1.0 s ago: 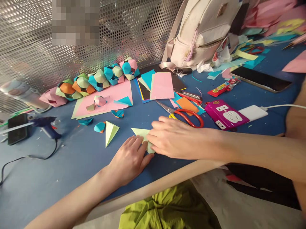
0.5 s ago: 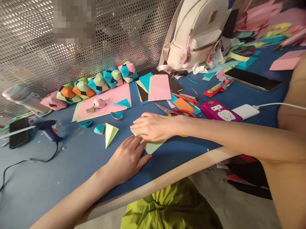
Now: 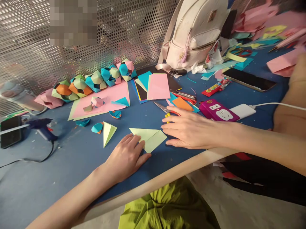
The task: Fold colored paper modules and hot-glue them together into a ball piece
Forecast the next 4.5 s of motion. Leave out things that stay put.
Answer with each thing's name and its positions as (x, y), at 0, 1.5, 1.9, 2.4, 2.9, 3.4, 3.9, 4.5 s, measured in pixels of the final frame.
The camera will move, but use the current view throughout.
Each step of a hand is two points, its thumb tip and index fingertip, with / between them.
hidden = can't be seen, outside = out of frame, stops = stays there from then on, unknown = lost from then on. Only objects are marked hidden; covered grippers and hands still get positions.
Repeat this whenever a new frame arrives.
light green folding paper: (149, 137) (146, 134) (131, 116) (132, 118) (128, 119) (126, 122) (129, 122) (132, 126)
scissors with red and yellow handles: (168, 114) (168, 114) (168, 114) (168, 114) (168, 114) (173, 117) (181, 116) (190, 142)
left hand: (150, 153)/(145, 147) (138, 132)/(139, 130) (129, 125)/(127, 125) (133, 128)/(130, 130) (128, 126)/(125, 130) (123, 122)/(120, 128) (128, 123)/(126, 126) (131, 126)/(129, 132)

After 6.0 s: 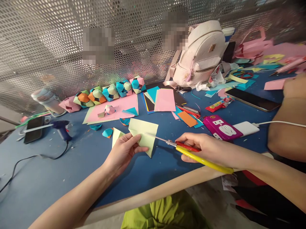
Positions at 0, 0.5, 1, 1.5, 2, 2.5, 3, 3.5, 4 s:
light green folding paper: (144, 135) (146, 135) (148, 138) (151, 145) (152, 153) (151, 152) (134, 141) (140, 145) (141, 141)
scissors with red and yellow handles: (185, 149) (180, 148) (177, 149) (176, 151) (176, 153) (179, 148) (169, 132) (183, 122) (183, 122)
small light green paper strip: hidden hidden hidden hidden (152, 133) (150, 140) (150, 140) (147, 138) (165, 111)
left hand: (143, 135)/(143, 139) (144, 135)/(146, 140) (147, 138)/(149, 140) (151, 141)/(153, 144) (153, 145)/(156, 147) (150, 143)/(151, 146) (136, 137)/(135, 139) (142, 140)/(141, 142) (141, 135)/(138, 139)
right hand: (178, 158)/(175, 149) (173, 159)/(170, 149) (172, 159)/(168, 149) (170, 163)/(168, 150) (169, 163)/(165, 151) (172, 155)/(169, 149) (172, 136)/(170, 129) (153, 141)/(155, 141) (173, 116)/(168, 116)

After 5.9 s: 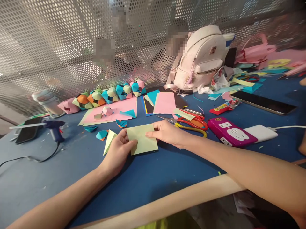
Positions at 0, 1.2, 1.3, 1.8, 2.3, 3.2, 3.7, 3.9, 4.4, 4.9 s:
light green folding paper: (142, 139) (151, 145) (150, 143) (151, 148) stops
left hand: (140, 139)/(138, 131) (140, 146)/(143, 137) (140, 146)/(143, 138) (138, 147)/(141, 147) (137, 149)/(140, 150) (136, 148)/(139, 150) (137, 148)/(139, 150) (137, 148)/(139, 150) (136, 148)/(139, 149) (140, 145)/(139, 148)

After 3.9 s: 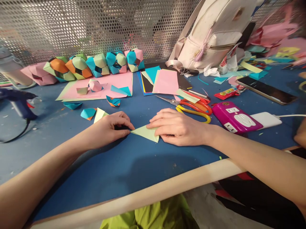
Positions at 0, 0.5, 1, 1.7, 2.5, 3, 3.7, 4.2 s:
light green folding paper: (148, 132) (148, 133) (149, 132) (155, 125) (156, 128) (155, 134) (152, 135) (152, 129)
left hand: (132, 130)/(134, 132) (131, 130)/(134, 132) (135, 127)/(133, 131) (166, 168)/(166, 132) (153, 163)/(149, 135) (162, 170)/(156, 140) (161, 167)/(152, 141) (147, 142)/(140, 129)
right hand: (160, 133)/(158, 138) (162, 135)/(158, 139) (162, 136)/(160, 140) (174, 136)/(164, 142) (173, 136)/(159, 141) (153, 139)/(143, 123) (152, 144)/(150, 123) (171, 111)/(165, 111)

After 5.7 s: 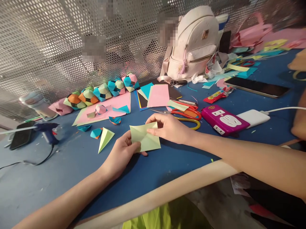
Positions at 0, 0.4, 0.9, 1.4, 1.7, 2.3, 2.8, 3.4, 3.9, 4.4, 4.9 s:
light green folding paper: (145, 137) (148, 138) (149, 142) (149, 143) (149, 144) (149, 143) (149, 143) (149, 143) (152, 144) stops
left hand: (143, 143)/(146, 133) (137, 142)/(139, 141) (133, 144)/(140, 144) (133, 144)/(140, 144) (133, 145)/(141, 144) (133, 145)/(142, 145) (133, 145)/(141, 145) (131, 143)/(137, 143) (148, 159)/(154, 150) (149, 159)/(148, 151) (143, 156)/(138, 154)
right hand: (148, 131)/(149, 128) (158, 130)/(154, 133) (158, 132)/(147, 135) (154, 137)/(153, 141) (156, 136)/(156, 141) (159, 140)/(161, 144) (160, 140)/(163, 145) (160, 142)/(165, 147) (158, 144)/(160, 148) unknown

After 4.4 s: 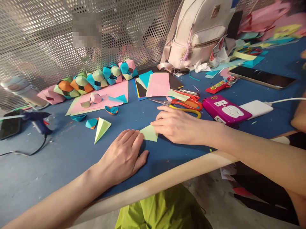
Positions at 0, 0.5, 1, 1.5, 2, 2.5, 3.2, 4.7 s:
light green folding paper: (149, 133) (149, 132) (147, 126) (137, 117) (140, 122) (137, 126) (138, 121) (138, 130)
left hand: (147, 149)/(145, 141) (141, 146)/(135, 144) (137, 128)/(136, 135) (134, 122)/(133, 119) (134, 121)/(137, 118) (132, 118)/(135, 119) (137, 123)/(140, 115) (136, 124)/(139, 121)

